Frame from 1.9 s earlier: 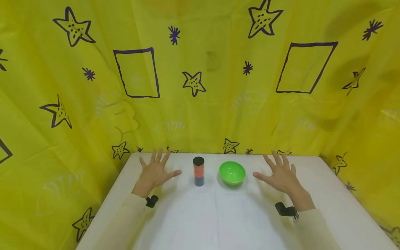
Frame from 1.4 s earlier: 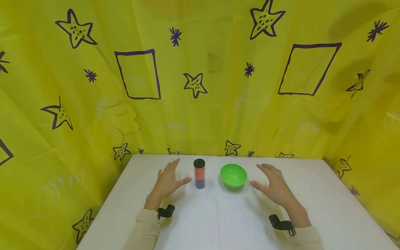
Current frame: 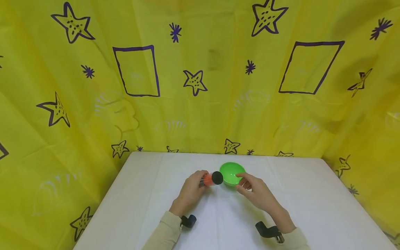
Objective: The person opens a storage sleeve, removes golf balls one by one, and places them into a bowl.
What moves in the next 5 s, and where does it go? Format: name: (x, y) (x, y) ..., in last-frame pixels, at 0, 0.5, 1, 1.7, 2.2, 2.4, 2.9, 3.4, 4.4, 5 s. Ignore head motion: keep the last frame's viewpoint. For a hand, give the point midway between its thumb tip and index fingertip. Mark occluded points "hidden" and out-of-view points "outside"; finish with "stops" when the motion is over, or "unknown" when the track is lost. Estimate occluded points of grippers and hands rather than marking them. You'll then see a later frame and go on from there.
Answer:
clear plastic tube: (209, 180) (214, 185) (215, 187) (213, 189) (213, 190) (213, 190) (213, 190) (209, 187) stops
black round lid: (217, 178) (228, 185) (229, 186) (228, 189) (228, 190) (228, 190) (228, 191) (229, 192) (228, 202) (226, 204)
orange golf ball: (212, 179) (220, 185) (222, 187) (220, 190) (220, 190) (220, 191) (220, 191) (218, 187) stops
orange golf ball: (208, 181) (212, 184) (212, 186) (211, 189) (211, 188) (211, 189) (211, 190) (208, 186) stops
left hand: (210, 181) (214, 185) (216, 187) (213, 191) (213, 192) (213, 193) (213, 193) (211, 191) stops
right hand: (239, 182) (229, 187) (229, 189) (229, 193) (230, 195) (229, 195) (229, 195) (232, 195) (231, 203) (230, 201)

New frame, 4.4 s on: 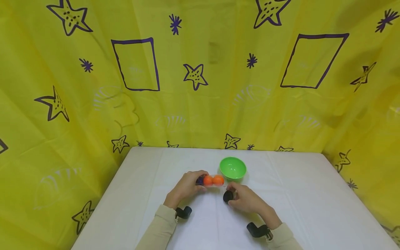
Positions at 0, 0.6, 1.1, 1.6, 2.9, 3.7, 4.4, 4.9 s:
orange golf ball: (219, 181) (219, 182) (221, 182) (224, 181) (228, 181) (229, 182) (235, 178) (238, 175)
orange golf ball: (208, 181) (209, 181) (210, 180) (212, 178) (217, 179) (218, 180) (217, 177) (216, 176)
right hand: (231, 198) (231, 196) (228, 185) (230, 184) (232, 183) (233, 185) (239, 180) (241, 177)

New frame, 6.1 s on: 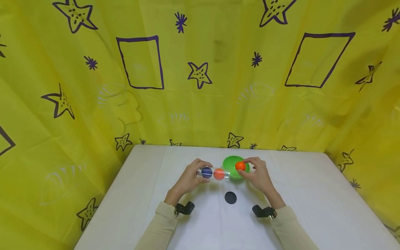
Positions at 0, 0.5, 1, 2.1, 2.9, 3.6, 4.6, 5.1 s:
orange golf ball: (219, 174) (219, 174) (220, 174) (219, 174) (221, 176) (225, 177) (229, 178) (232, 178)
blue golf ball: (207, 173) (207, 173) (207, 173) (207, 172) (209, 174) (210, 174) (217, 175) (221, 176)
right hand: (244, 167) (242, 167) (241, 167) (247, 166) (234, 180) stops

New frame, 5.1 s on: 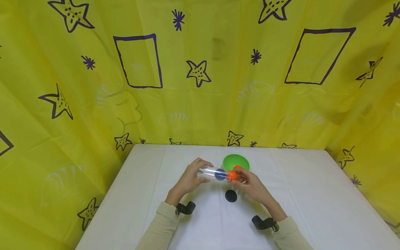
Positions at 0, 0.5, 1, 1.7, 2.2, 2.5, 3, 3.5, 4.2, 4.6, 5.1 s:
orange golf ball: (232, 176) (235, 174) (241, 170) (245, 164) (243, 160) (241, 159) (237, 159) (235, 159) (233, 163) (231, 166) (231, 166)
right hand: (235, 179) (237, 177) (243, 172) (247, 165) (246, 160) (244, 159) (240, 158) (238, 159) (237, 160) (241, 160) (248, 165)

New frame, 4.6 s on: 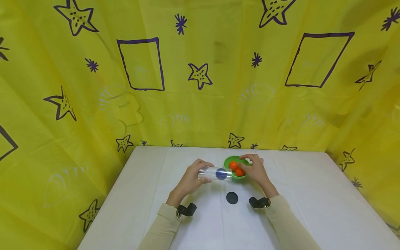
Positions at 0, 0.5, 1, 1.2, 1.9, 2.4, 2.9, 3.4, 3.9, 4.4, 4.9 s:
blue golf ball: (221, 174) (222, 175) (222, 176) (223, 177) (228, 179) (235, 180) (237, 179) (243, 175) (245, 172) (246, 162) (242, 159)
right hand: (242, 162) (249, 166) (238, 182) (237, 182) (235, 184) (237, 182) (239, 181) (244, 177) (247, 174) (249, 163) (245, 160)

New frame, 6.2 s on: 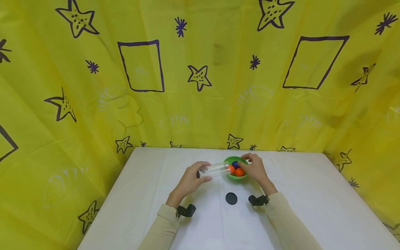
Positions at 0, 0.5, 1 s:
right hand: (243, 161) (250, 165) (255, 174)

